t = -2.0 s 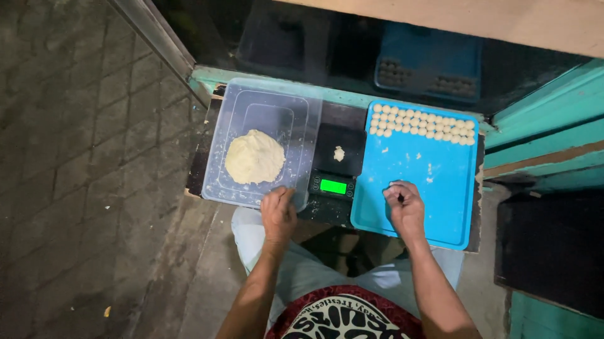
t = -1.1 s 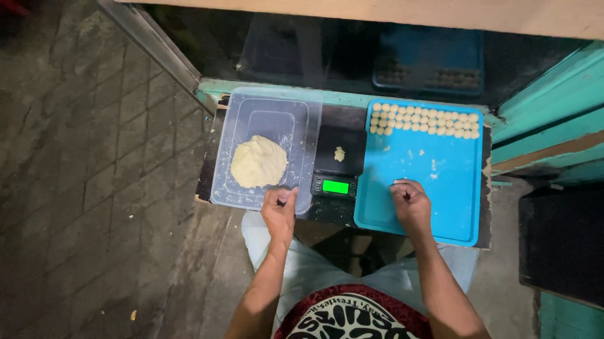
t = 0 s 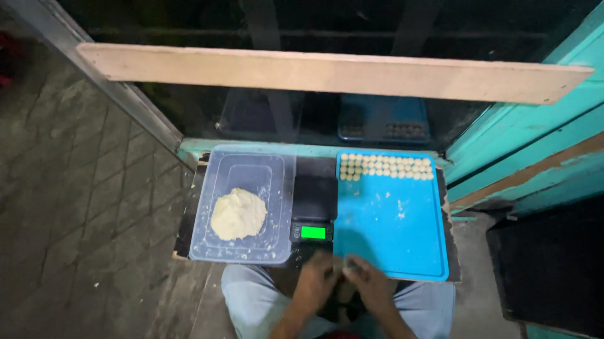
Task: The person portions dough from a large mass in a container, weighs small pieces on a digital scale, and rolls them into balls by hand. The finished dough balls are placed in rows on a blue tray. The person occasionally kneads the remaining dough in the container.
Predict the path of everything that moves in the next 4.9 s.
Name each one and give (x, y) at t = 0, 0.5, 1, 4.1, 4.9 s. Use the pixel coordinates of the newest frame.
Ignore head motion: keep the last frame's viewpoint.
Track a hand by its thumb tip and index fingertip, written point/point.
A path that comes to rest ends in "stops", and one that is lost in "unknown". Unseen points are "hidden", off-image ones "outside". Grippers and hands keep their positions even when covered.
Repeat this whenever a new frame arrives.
small dough ball: (338, 267) (329, 284) (333, 280) (341, 270) (351, 230)
left hand: (338, 268)/(342, 259) (327, 285)/(325, 276) (331, 286)/(335, 279) (327, 249)/(344, 248) (310, 256)/(298, 236)
right hand: (347, 269)/(349, 260) (338, 280)/(335, 276) (336, 284)/(337, 279) (356, 232)/(349, 211) (354, 231)/(352, 224)

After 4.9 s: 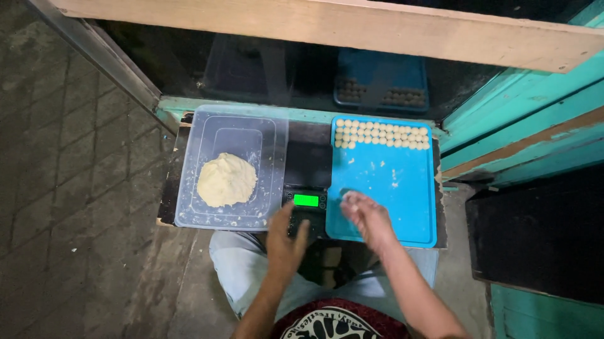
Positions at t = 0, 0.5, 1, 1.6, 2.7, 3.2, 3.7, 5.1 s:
small dough ball: (347, 199) (361, 149) stops
left hand: (307, 225)/(295, 204) (279, 225)/(270, 209) (279, 228)/(275, 213) (255, 215)/(255, 213) (230, 187)/(236, 174) (229, 187)/(235, 178) (230, 186)/(234, 181) (285, 237)/(275, 221)
right hand: (351, 200)/(348, 193) (377, 150)/(372, 150) (375, 147)/(370, 145) (363, 197)/(370, 187) (363, 196)/(366, 185) (363, 196)/(366, 186) (364, 198)/(366, 187) (312, 204)/(311, 200)

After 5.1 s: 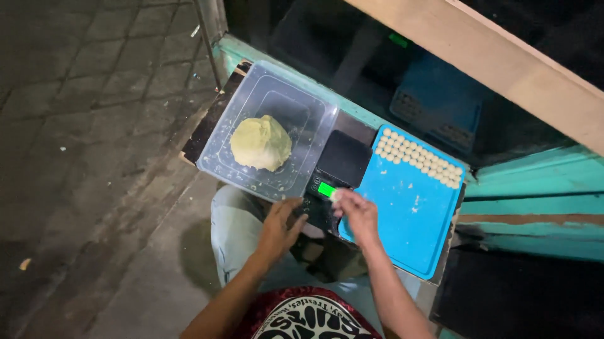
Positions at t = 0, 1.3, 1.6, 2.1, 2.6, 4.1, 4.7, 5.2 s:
small dough ball: (335, 196) (342, 157) (342, 157) (342, 157) (342, 157) (346, 242) hidden hidden
left hand: (306, 218)/(302, 200) (296, 217)/(291, 201) (296, 218)/(292, 200) (296, 216)/(293, 200) (300, 209)/(295, 197) (341, 248)/(348, 243) (337, 229)/(346, 226) (329, 216)/(359, 207)
right hand: (339, 196)/(338, 192) (269, 150)/(272, 148) (272, 169)/(276, 172) (343, 159)/(343, 156) (363, 192)/(363, 191) (344, 248)/(341, 244) (351, 244)/(360, 217) (342, 244)/(347, 201)

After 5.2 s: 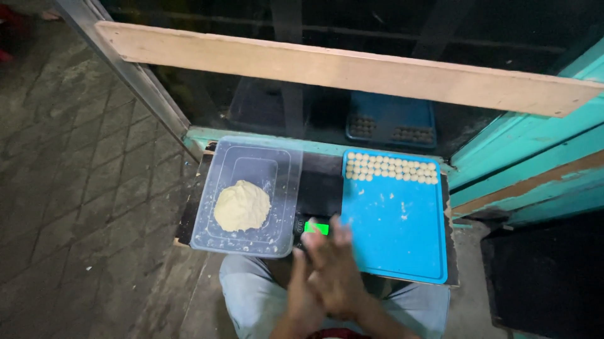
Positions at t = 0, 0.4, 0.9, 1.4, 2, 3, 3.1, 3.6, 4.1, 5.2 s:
small dough ball: hidden hidden hidden (327, 235) (380, 189) (374, 179) stops
left hand: (306, 254)/(334, 236) (287, 253)/(305, 230) (323, 254)/(332, 245) (333, 240)/(335, 221) (278, 255)/(276, 238) (286, 262)/(282, 251) (284, 262)/(281, 256) (274, 261)/(273, 252) (279, 262)/(277, 253) (280, 262)/(280, 256)
right hand: (310, 278)/(303, 237) (299, 270)/(298, 245) (313, 233)/(312, 204) (343, 231)/(334, 229) (376, 191)/(381, 183) (253, 236)/(266, 201) (230, 243)/(240, 197) (217, 226)/(221, 190) (226, 224)/(225, 192) (226, 215)/(229, 191)

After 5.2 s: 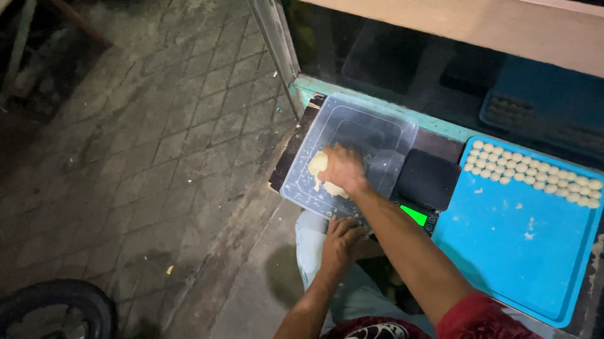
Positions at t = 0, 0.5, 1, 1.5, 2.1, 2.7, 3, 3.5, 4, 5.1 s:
large dough mass: (327, 171) (328, 168) (328, 167) (333, 171) (329, 163) (329, 161) (327, 159) (326, 157) (333, 163) (330, 163)
left hand: (364, 237)/(366, 231) (365, 236)/(365, 230) (367, 236)/(365, 231) (364, 236)/(364, 230) (360, 232)/(363, 227) (364, 235)/(359, 228) (362, 233)/(357, 229) (364, 234)/(359, 230) (361, 230)/(359, 230) (347, 190)/(358, 170)
right hand: (318, 174)/(326, 151) (315, 194)/(321, 152) (315, 172)/(323, 155) (321, 207)/(334, 155) (318, 173)/(323, 145) (326, 177)/(337, 143) (327, 176)/(336, 143) (324, 171)/(320, 143) (321, 163)/(328, 143) (344, 218)/(354, 194)

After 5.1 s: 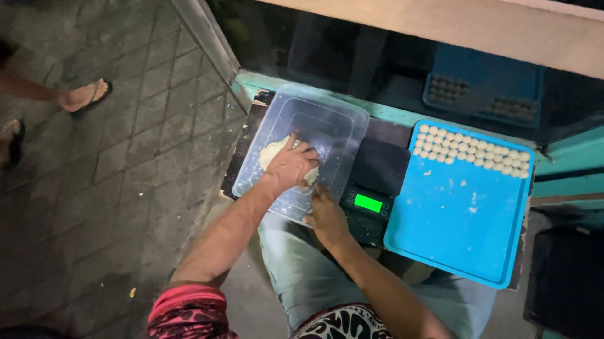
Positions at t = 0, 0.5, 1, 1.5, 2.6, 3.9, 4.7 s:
large dough mass: (285, 161) (287, 158) (283, 160) (281, 155) (285, 146) (277, 128) (274, 142)
left hand: (305, 187)/(313, 166) (319, 178)/(319, 171) (300, 189)/(310, 171) (308, 179)/(311, 173) (299, 164)/(286, 132) (291, 147)/(263, 109) (284, 169)/(271, 122)

